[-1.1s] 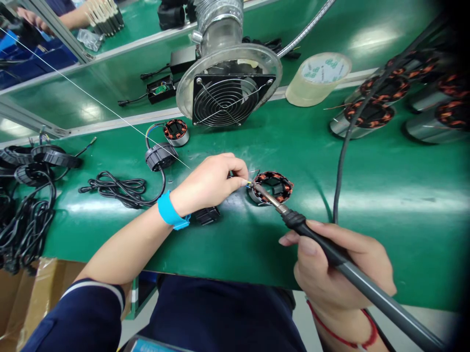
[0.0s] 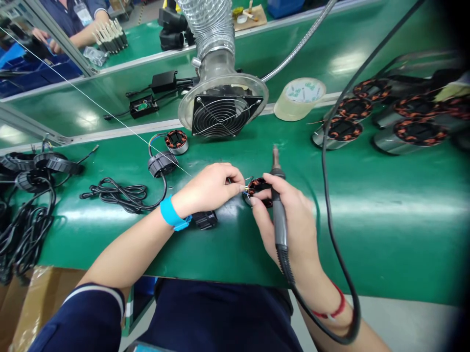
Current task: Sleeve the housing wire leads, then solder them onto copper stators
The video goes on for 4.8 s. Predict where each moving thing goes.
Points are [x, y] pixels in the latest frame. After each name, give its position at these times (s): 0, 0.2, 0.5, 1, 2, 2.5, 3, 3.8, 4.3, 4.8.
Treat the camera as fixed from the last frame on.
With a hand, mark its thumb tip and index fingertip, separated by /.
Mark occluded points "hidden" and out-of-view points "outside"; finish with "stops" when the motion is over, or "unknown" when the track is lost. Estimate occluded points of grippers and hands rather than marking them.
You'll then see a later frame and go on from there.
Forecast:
soldering iron: [278, 208] [275, 207] [284, 205] [291, 214] [339, 264] [331, 260] [333, 259] [331, 252] [288, 196] [273, 193]
left hand: [240, 187]/[241, 193] [237, 185]/[242, 193] [247, 190]/[254, 198] [235, 188]/[240, 195] [235, 190]/[237, 196] [235, 190]/[237, 197] [235, 189]/[237, 196] [237, 188]/[238, 195] [238, 188]/[238, 193] [227, 193]/[222, 197]
right hand: [253, 199]/[259, 177] [252, 197]/[255, 175] [255, 195]/[262, 170] [261, 207]/[260, 179] [294, 243]/[304, 226] [285, 241]/[296, 227] [288, 239]/[298, 224] [288, 235]/[301, 215] [259, 190]/[253, 165] [251, 196]/[248, 167]

